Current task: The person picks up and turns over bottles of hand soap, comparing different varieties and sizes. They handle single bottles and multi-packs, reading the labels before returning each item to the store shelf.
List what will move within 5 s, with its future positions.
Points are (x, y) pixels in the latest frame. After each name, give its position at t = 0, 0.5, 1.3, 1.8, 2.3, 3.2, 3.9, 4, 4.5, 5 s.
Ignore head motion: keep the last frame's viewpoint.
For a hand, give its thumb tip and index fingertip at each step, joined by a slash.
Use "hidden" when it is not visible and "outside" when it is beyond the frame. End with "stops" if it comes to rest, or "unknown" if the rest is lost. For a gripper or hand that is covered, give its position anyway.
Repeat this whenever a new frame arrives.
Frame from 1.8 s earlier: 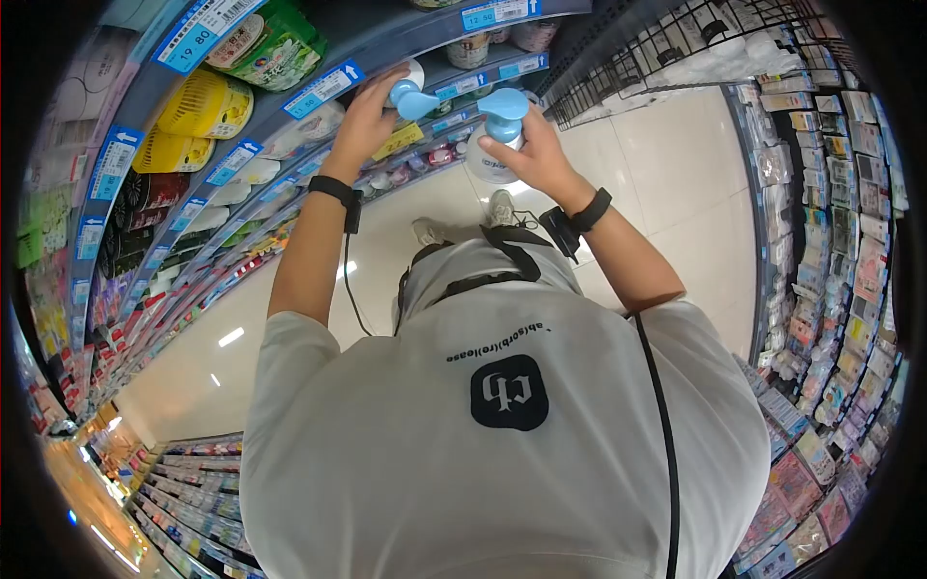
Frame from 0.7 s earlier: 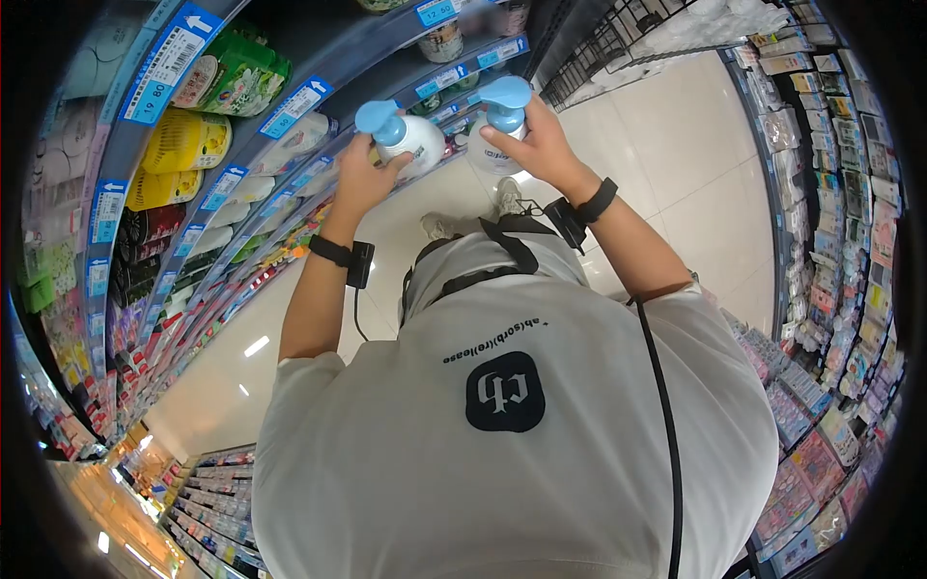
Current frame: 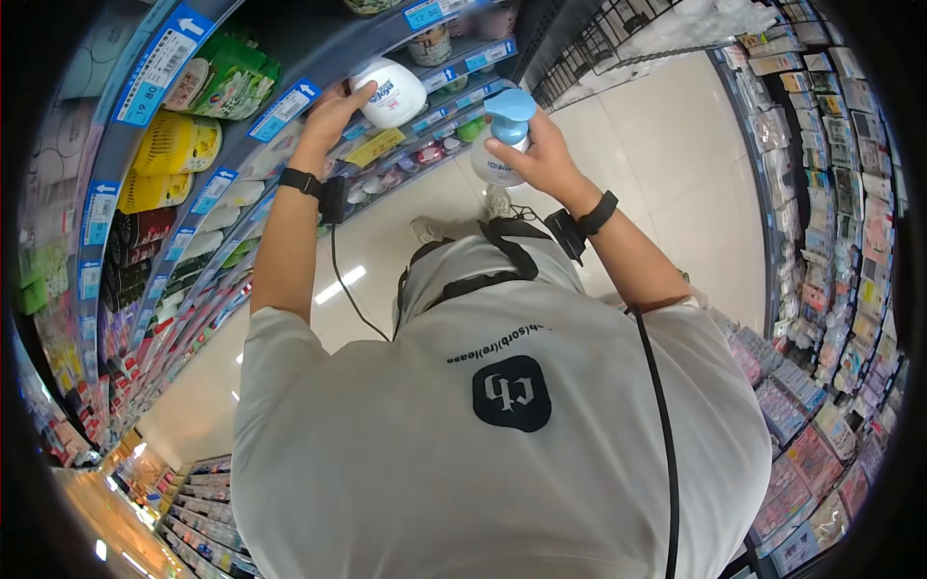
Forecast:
white soap bottle with blue pump: (387, 91) (384, 71) (369, 80) stops
white soap bottle with blue pump: (500, 153) (501, 153) (455, 161) (361, 175) (362, 162) (368, 168) (366, 167) (365, 169) (369, 171) (386, 184)
left hand: (377, 83)/(368, 67) (383, 67)/(350, 59) (474, 208)/(436, 129) (396, 190)/(343, 160) (386, 181)/(331, 159) (400, 188)/(349, 144) (400, 183)/(347, 147) (399, 183)/(348, 147) (405, 189)/(347, 150) (420, 208)/(365, 149)
right hand: (488, 146)/(497, 113) (489, 147)/(498, 114) (439, 151)/(443, 112) (361, 159)/(361, 131) (355, 202)/(352, 142) (375, 159)/(361, 120) (355, 158)/(352, 130) (357, 144)/(356, 125) (367, 119)/(369, 105) (364, 170)/(380, 129)

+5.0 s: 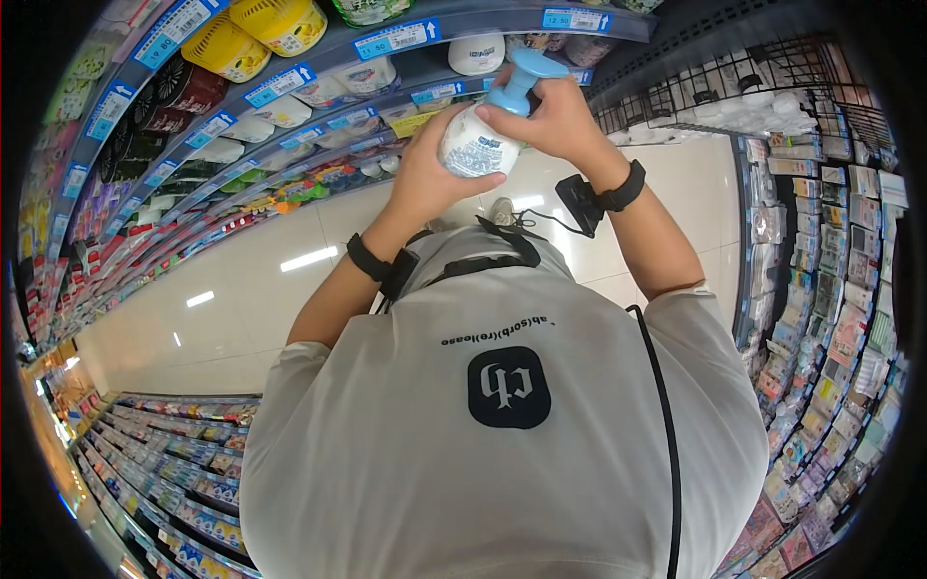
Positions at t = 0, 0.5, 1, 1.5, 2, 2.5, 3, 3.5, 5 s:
white soap bottle with blue pump: (481, 142) (483, 154) (468, 122) (472, 127) (465, 125) (486, 125) (457, 126) (451, 138) (425, 104)
left hand: (497, 178)/(464, 105) (495, 193)/(474, 114) (491, 157)/(450, 97) (475, 165)/(447, 100) (486, 156)/(457, 106) (445, 141)/(423, 92) (452, 134)/(439, 103) (459, 168)/(428, 101) (435, 128)/(416, 79)
right hand: (480, 118)/(502, 91) (479, 130)/(497, 99) (459, 133)/(473, 83) (465, 116)/(478, 89) (462, 118)/(481, 92) (485, 136)/(494, 92) (484, 107)/(466, 103) (460, 150)/(453, 102) (428, 127)/(425, 88)

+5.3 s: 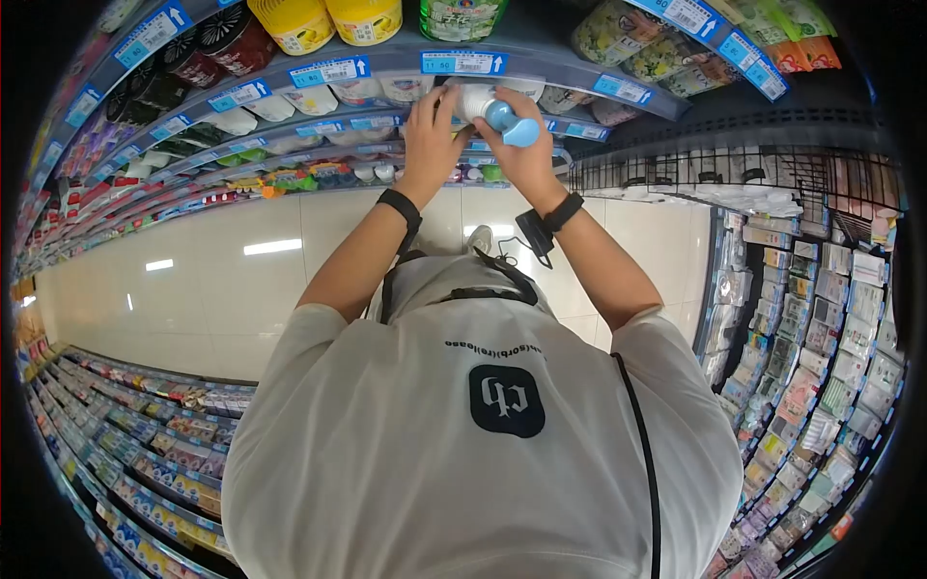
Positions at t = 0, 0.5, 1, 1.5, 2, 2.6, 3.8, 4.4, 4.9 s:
white soap bottle with blue pump: (479, 104) (470, 96) (467, 127) (483, 176) (489, 196) (495, 208) (477, 126) (463, 95) (458, 89)
left hand: (467, 132)/(458, 90) (462, 126)/(445, 88) (471, 147)/(452, 93) (492, 213)/(477, 147) (488, 239)/(490, 163) (483, 250)/(499, 171) (475, 149)/(487, 98) (467, 127)/(442, 91) (465, 120)/(439, 90)
right hand: (478, 122)/(499, 95) (466, 107)/(486, 88) (480, 135)/(498, 112) (487, 151)/(510, 134) (492, 167)/(504, 155) (497, 187)/(505, 167) (477, 144)/(492, 115) (462, 101)/(482, 91) (457, 91)/(472, 89)

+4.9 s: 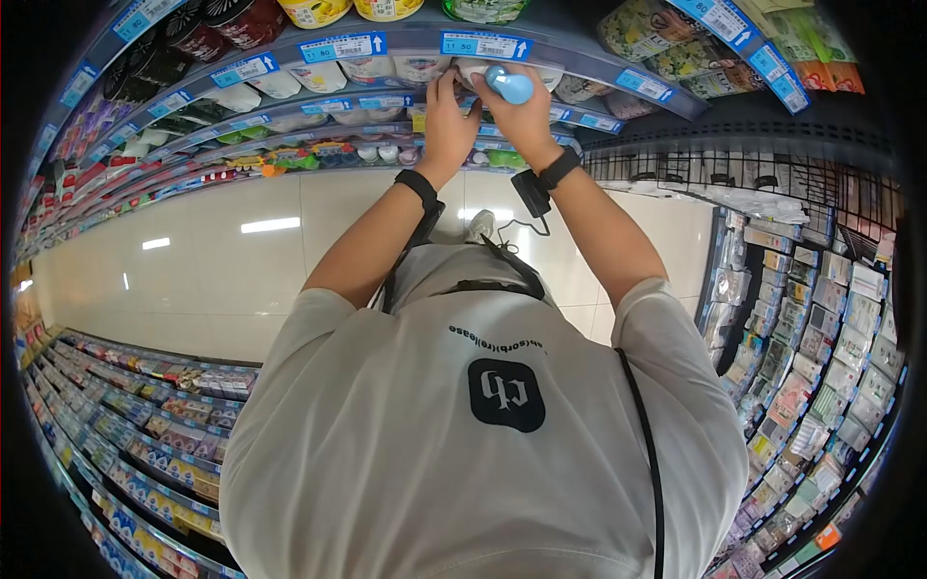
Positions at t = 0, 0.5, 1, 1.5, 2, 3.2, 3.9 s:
white soap bottle with blue pump: (477, 72) (476, 75) (471, 81) (485, 127) (486, 161) (500, 71) (488, 67)
left hand: (480, 104)/(456, 71) (478, 100)/(460, 69) (477, 99)/(468, 65) (495, 145)/(482, 91) (503, 185)/(480, 131) (527, 78)/(483, 41) (514, 70)/(472, 41)
right hand: (477, 74)/(492, 73) (475, 75)/(483, 76) (478, 93)/(479, 67) (492, 131)/(494, 109) (491, 109)/(494, 131) (544, 126)/(543, 114) (535, 116)/(534, 99)

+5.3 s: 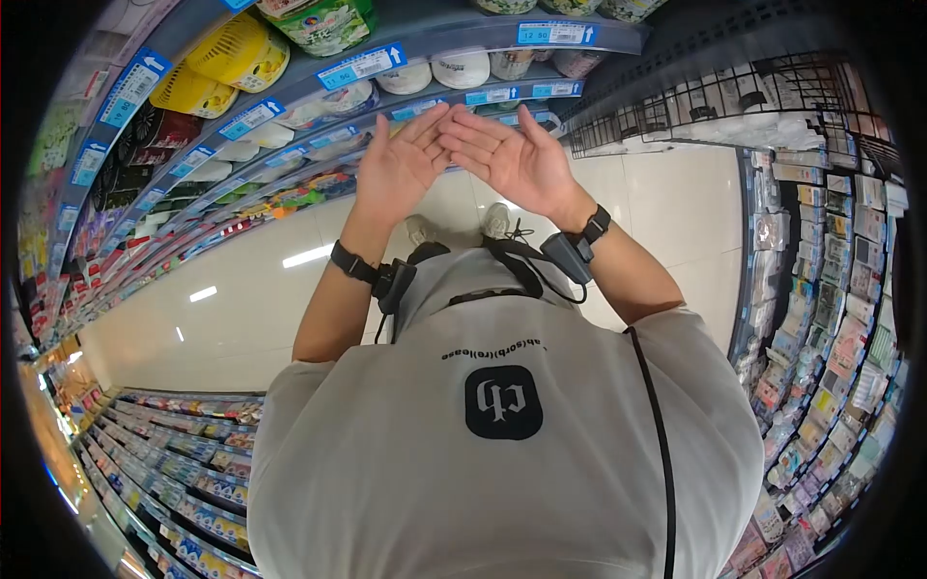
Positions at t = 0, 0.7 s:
left hand: (382, 113)/(446, 106) (392, 141)/(406, 156)
right hand: (525, 102)/(458, 114) (453, 145)/(442, 150)

